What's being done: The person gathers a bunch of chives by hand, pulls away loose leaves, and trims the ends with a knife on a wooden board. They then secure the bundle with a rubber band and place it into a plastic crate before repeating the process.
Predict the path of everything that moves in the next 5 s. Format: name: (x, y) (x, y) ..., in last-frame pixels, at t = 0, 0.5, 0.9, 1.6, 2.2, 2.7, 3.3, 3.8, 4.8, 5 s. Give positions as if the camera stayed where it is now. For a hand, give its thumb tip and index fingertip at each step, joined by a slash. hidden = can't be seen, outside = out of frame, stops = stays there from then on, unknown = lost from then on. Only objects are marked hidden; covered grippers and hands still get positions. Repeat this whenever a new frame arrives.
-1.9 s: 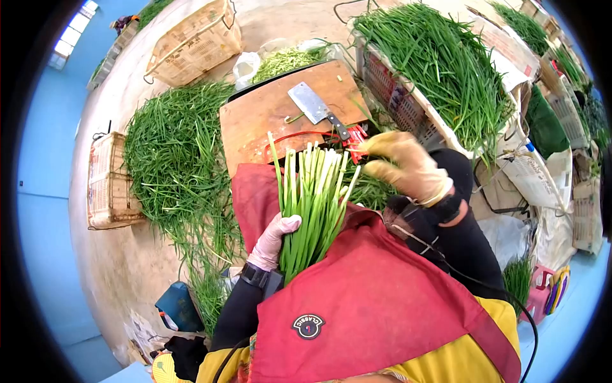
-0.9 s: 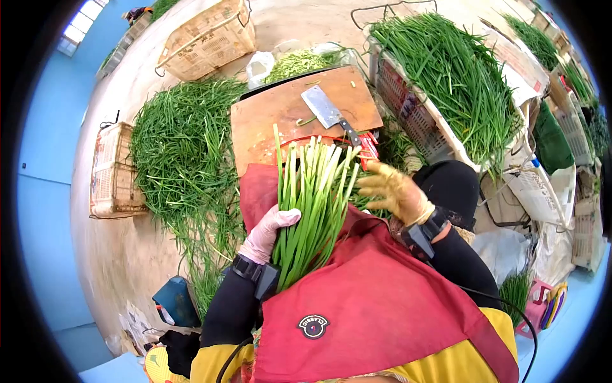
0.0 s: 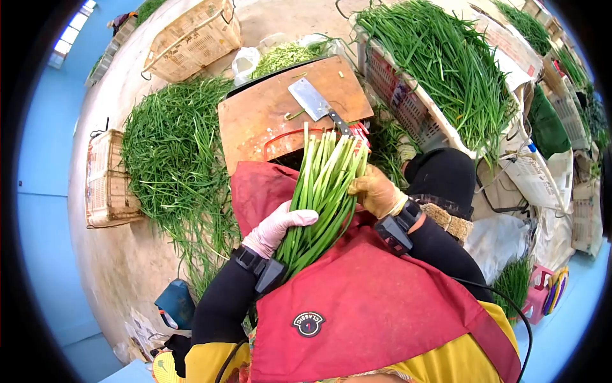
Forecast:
left hand: (315, 218)/(327, 201) (320, 208)/(328, 196) (319, 214)/(326, 199) (314, 211)/(324, 199) (294, 201)/(313, 196) (298, 195)/(320, 190) (292, 195)/(310, 192) (282, 187)/(319, 194) (303, 209)/(317, 201) (305, 205)/(318, 201)
right hand: (350, 189)/(333, 158) (337, 192)/(338, 163) (346, 170)/(346, 168) (384, 151)/(385, 121) (363, 165)/(362, 166) (343, 178)/(330, 166) (303, 236)/(293, 228) (300, 241)/(297, 236) (290, 246)/(286, 238) (289, 231)/(295, 220)

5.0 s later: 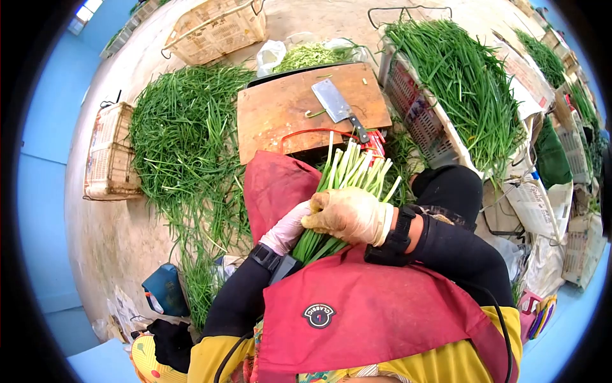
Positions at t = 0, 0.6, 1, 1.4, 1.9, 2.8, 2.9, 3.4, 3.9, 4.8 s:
bunch of green chives: (339, 190) (337, 217) (349, 208) (352, 209) (354, 208) (354, 207) (350, 206) (347, 200) (348, 211) (352, 228)
left hand: (323, 201)/(336, 198) (333, 209)/(340, 199) (339, 212)/(346, 200) (343, 215)/(350, 203) (340, 207)/(348, 196) (338, 211)/(348, 199) (334, 211)/(342, 198) (354, 214)/(359, 204) (345, 213)/(346, 214) (383, 120)/(387, 127)
right hand: (310, 223)/(315, 214) (333, 204)/(325, 199) (381, 158)/(371, 144) (383, 124)/(385, 127) (395, 102)/(382, 94) (399, 134)/(382, 129) (419, 139)/(406, 135) (370, 158)/(347, 139) (372, 176)/(343, 148) (380, 180)/(361, 161)

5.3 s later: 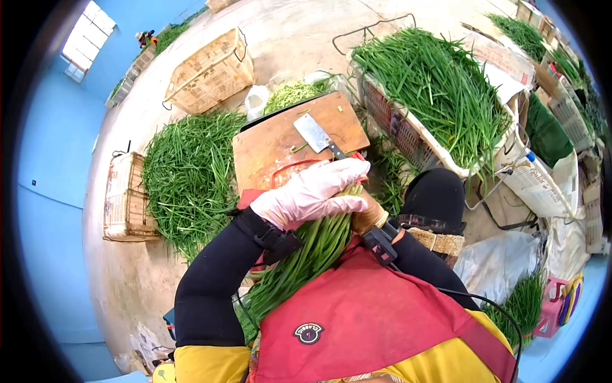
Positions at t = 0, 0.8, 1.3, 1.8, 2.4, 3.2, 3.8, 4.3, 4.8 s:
bunch of green chives: (316, 247) (315, 250) (319, 253) (318, 253) (384, 177) (387, 217) (363, 204) (369, 162) (312, 128)
left hand: (358, 201)/(366, 161) (342, 197)/(347, 187) (336, 187)/(337, 182) (293, 167)/(299, 174) (241, 179)/(240, 158) (387, 187)/(411, 119) unknown
right hand: (341, 185)/(323, 178) (343, 198)/(331, 184) (339, 201)/(325, 182) (345, 200)/(329, 183) (485, 132)/(479, 114) (381, 147)/(382, 124) (376, 155)/(379, 116) (430, 62)/(415, 33) (252, 46)/(251, 15)

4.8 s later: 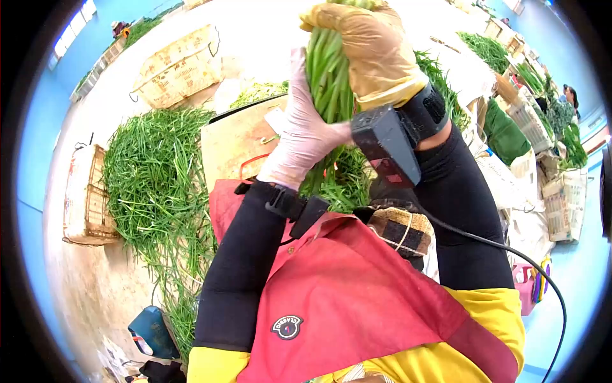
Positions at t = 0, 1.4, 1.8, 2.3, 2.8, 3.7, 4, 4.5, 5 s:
bunch of green chives: (331, 86) (229, 205) (264, 224) (269, 221) stops
left hand: (366, 112)/(300, 46) (236, 223)/(249, 190) (266, 232)/(277, 218) (268, 238)/(279, 221) (263, 234)/(281, 225) (264, 226)/(285, 220) (281, 241)/(292, 223) (274, 237)/(284, 218) (270, 233)/(281, 217)
right hand: (314, 6)/outside (307, 138)/(300, 134) (287, 171)/(271, 164) (291, 184)/(279, 170) (311, 169)/(304, 160) (289, 178)/(283, 170) (294, 174)/(292, 174) (284, 198)/(285, 190) (295, 185)/(294, 179)

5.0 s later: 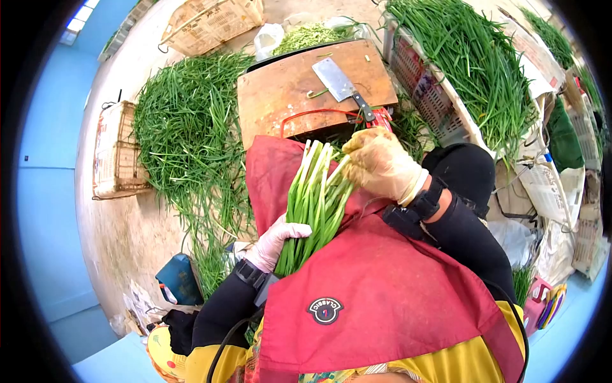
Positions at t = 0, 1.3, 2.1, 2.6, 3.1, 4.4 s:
bunch of green chives: (311, 211) (319, 208) (304, 206) (288, 208) (294, 205) (328, 194)
single chive stalk: hidden (360, 163) (366, 140) outside hidden hidden
left hand: (308, 228)/(324, 203) (316, 237)/(325, 212) (284, 223)/(315, 200) (272, 219)/(306, 199) (286, 223)/(312, 196) (321, 200)/(350, 195)
right hand: (345, 170)/(345, 160) (477, 91)/(474, 95) (422, 104)/(407, 96) outside (319, 129)/(309, 122) (336, 129)/(328, 110)

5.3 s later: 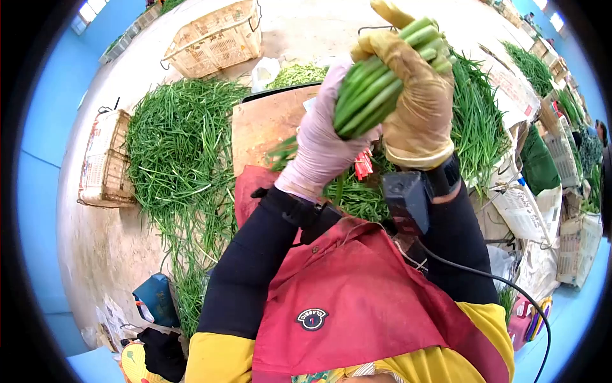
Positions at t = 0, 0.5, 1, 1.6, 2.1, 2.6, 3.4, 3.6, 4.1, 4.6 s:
bunch of green chives: (361, 101) (188, 128) (180, 136) (161, 135) (237, 76) (288, 122) (302, 111) stops
steel cleaver with black handle: (326, 121) (326, 120) (346, 110) (352, 112) stops
red tie strip: (299, 146) (299, 146) (299, 146) (312, 104) (317, 113) (319, 126) (324, 126) stops
left hand: (381, 122)/(341, 57) (180, 83)/(166, 82) (178, 96)/(159, 90) (166, 98)/(148, 89) (243, 71)/(243, 44) (315, 124)/(309, 88) (322, 117)/(310, 83) (320, 108)/(309, 74) (346, 96)/(336, 65) (356, 109)/(348, 80)
right hand: (387, 36)/(390, 20) (339, 135)/(346, 119) (360, 120)/(360, 108) (330, 120)/(328, 116) (324, 127)/(322, 123) (325, 131)/(324, 129) (329, 67)/(322, 37) (347, 73)/(338, 46) (441, 101)/(444, 102) (444, 102)/(447, 114)

